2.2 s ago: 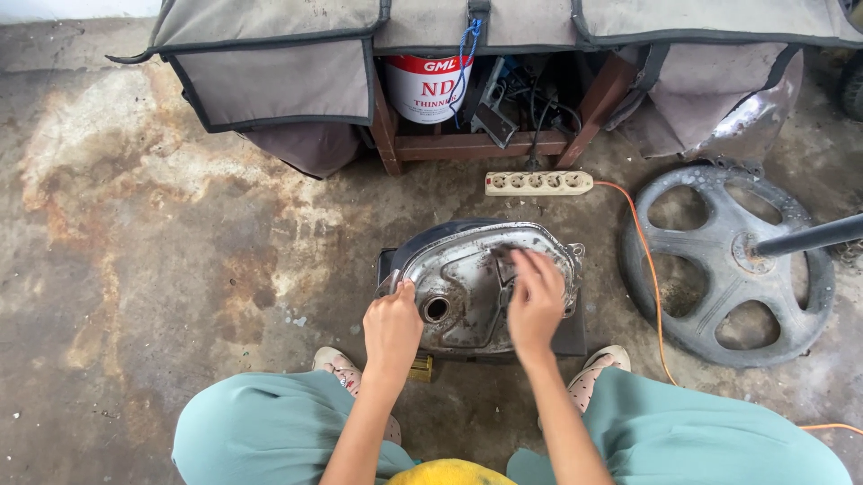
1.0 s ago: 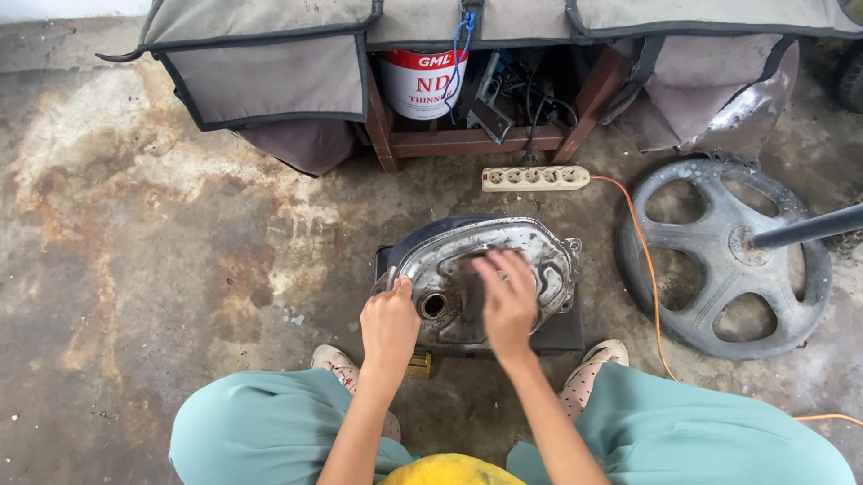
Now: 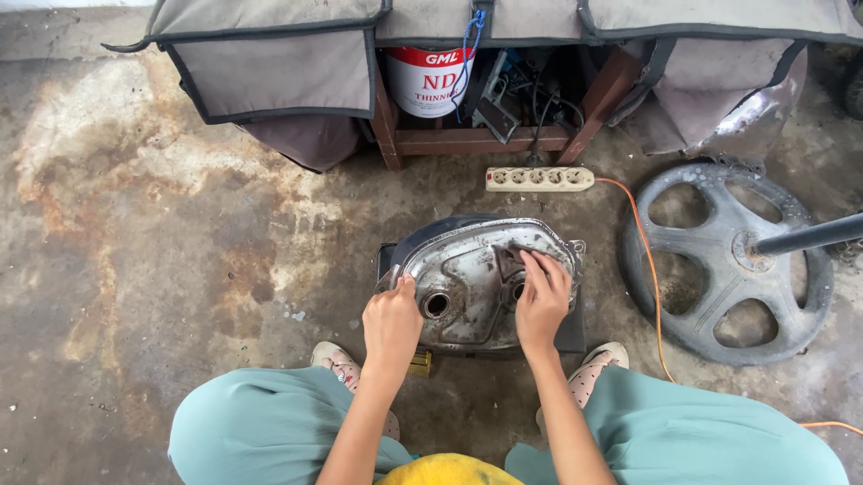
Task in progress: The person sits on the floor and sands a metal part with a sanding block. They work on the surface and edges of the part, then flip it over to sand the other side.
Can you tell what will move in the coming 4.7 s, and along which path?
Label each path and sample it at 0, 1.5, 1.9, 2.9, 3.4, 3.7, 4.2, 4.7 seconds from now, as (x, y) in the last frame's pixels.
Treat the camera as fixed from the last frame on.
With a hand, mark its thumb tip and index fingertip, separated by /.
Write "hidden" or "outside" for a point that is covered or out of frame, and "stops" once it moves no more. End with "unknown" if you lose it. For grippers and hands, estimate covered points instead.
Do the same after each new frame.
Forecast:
folded brown sandpaper: (520, 255) (464, 272) (504, 261) (521, 258) (489, 269) (483, 265) (507, 257) (518, 255)
right hand: (528, 267)/(516, 252) (470, 285)/(450, 273) (510, 267)/(495, 255) (528, 270)/(518, 256) (498, 277)/(482, 266) (491, 275)/(476, 264) (512, 268)/(501, 255) (525, 267)/(514, 251)

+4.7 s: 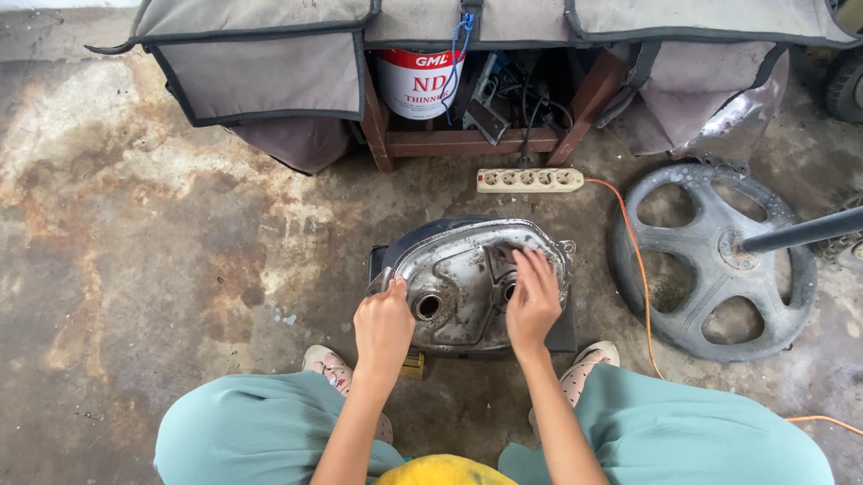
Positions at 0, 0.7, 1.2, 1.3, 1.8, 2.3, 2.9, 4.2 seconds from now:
folded brown sandpaper: (512, 255) (466, 270) (497, 258) (462, 271) (480, 263) (509, 260) (506, 257) (503, 250)
right hand: (519, 267)/(509, 251) (474, 281)/(457, 268) (505, 272)/(493, 256) (470, 284)/(453, 270) (489, 275)/(477, 262) (519, 270)/(510, 256) (512, 269)/(502, 256) (514, 259)/(507, 244)

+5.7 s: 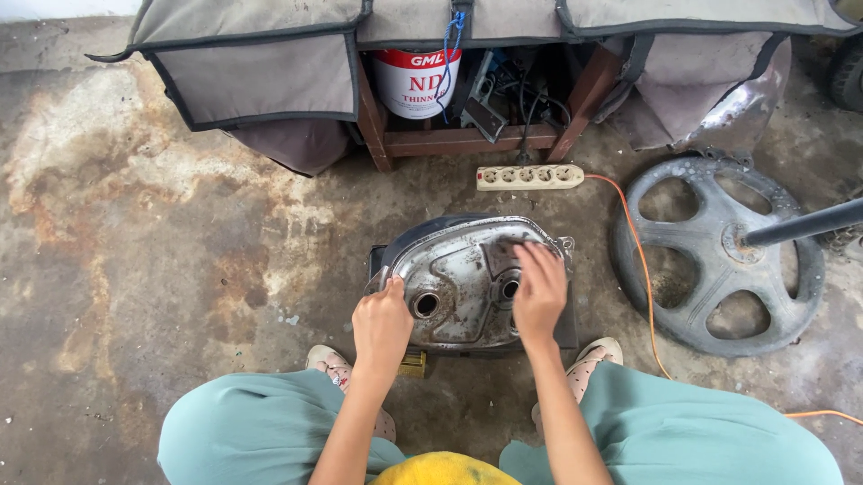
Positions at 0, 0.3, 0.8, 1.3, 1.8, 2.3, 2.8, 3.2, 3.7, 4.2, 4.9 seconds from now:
folded brown sandpaper: (516, 251) (556, 260) (536, 257) (528, 256) (568, 255) (549, 256) (474, 293) (469, 299) (470, 294) (491, 303) (461, 292)
left hand: (391, 297)/(398, 279) (396, 295)/(397, 279) (427, 303)/(399, 281) (422, 304)/(397, 281) (422, 304)/(396, 282) (422, 302)/(396, 281) (457, 294)/(454, 264) (451, 293)/(449, 281) (438, 285)/(437, 274) (448, 311)/(463, 316) (437, 290)/(437, 270)
right hand: (529, 260)/(518, 245) (562, 271)/(558, 257) (544, 268)/(537, 254) (532, 267)/(525, 253) (580, 252)/(588, 245) (566, 255)/(562, 241) (497, 287)/(494, 271) (487, 299)/(487, 278) (493, 291)/(492, 273) (515, 314)/(524, 302) (488, 285)/(467, 267)

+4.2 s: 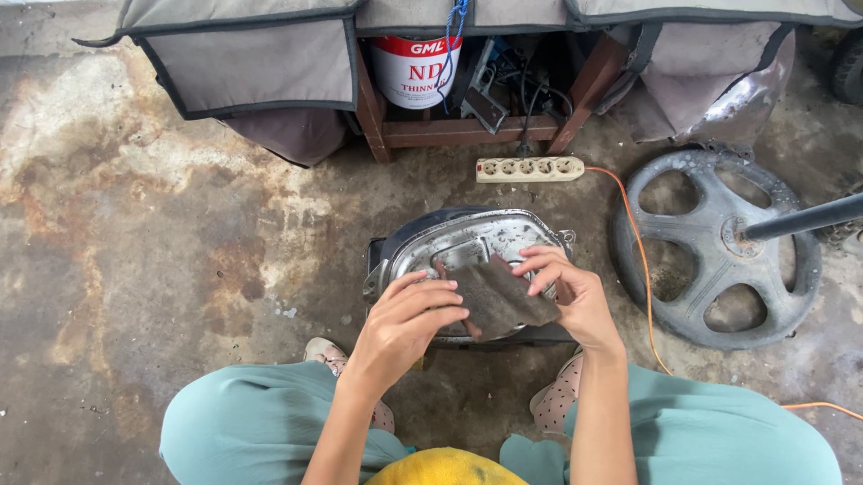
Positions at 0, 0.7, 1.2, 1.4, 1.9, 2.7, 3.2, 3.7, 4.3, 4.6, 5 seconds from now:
folded brown sandpaper: (494, 296) (463, 286) (463, 274) (450, 273) (454, 278) (559, 235) (543, 243) (538, 245) (532, 241) (507, 240) (531, 240)
left hand: (450, 305)/(465, 309) (439, 283)/(439, 263) (466, 303)/(445, 261) (467, 308)/(444, 262) (466, 313)/(423, 255) (442, 286)/(427, 261) (422, 300)/(423, 250) stops
right hand: (517, 307)/(527, 296) (490, 278)/(469, 260) (465, 282)/(481, 262) (456, 281)/(467, 262) (475, 287)/(467, 264) (555, 244)/(563, 227) (551, 253)/(545, 237) (547, 250)/(539, 237) (541, 252)/(533, 234) (521, 248)/(512, 226) (540, 245)/(538, 226)

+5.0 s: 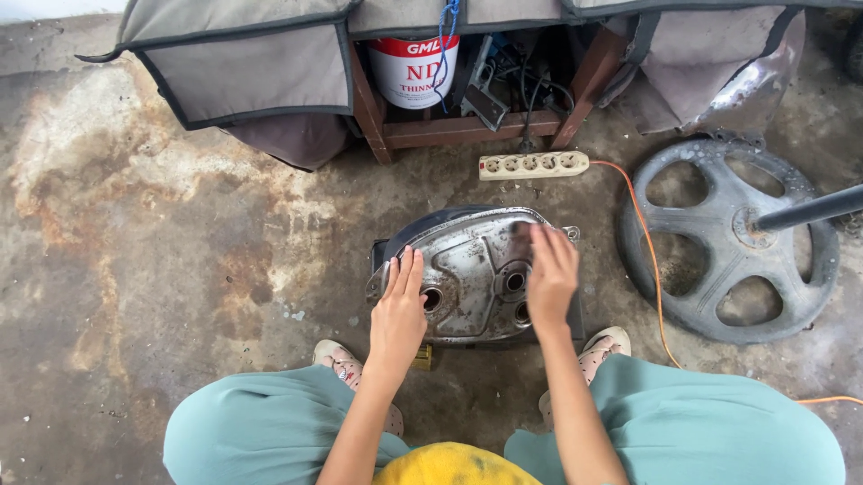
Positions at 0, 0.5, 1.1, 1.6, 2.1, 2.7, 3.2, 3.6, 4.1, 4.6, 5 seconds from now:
folded brown sandpaper: (527, 237) (523, 241) (559, 242) (552, 245) (513, 246) (550, 243) (540, 240) (511, 245) (493, 247) (503, 247) (521, 241)
right hand: (537, 243)/(533, 224) (537, 250)/(527, 232) (563, 251)/(560, 236) (563, 253)/(561, 241) (526, 250)/(517, 237) (556, 249)/(555, 239) (550, 249)/(549, 237) (524, 252)/(515, 238) (509, 251)/(500, 237) (515, 248)/(509, 235) (538, 248)/(533, 236)

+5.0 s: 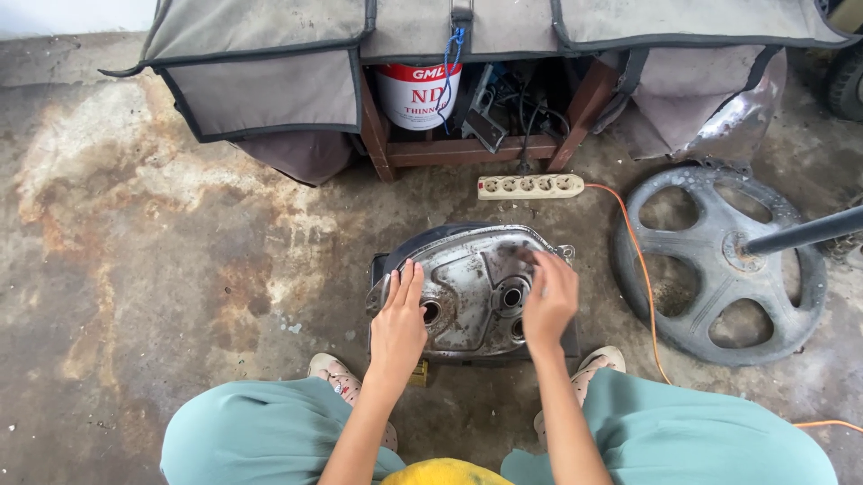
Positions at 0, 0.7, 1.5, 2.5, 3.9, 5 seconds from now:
folded brown sandpaper: (522, 256) (517, 261) (532, 252) (551, 257) (535, 260) (546, 261)
right hand: (538, 263)/(533, 251) (529, 265)/(524, 256) (545, 258)/(542, 251) (556, 267)/(560, 257) (542, 267)/(544, 257) (553, 269)/(556, 259)

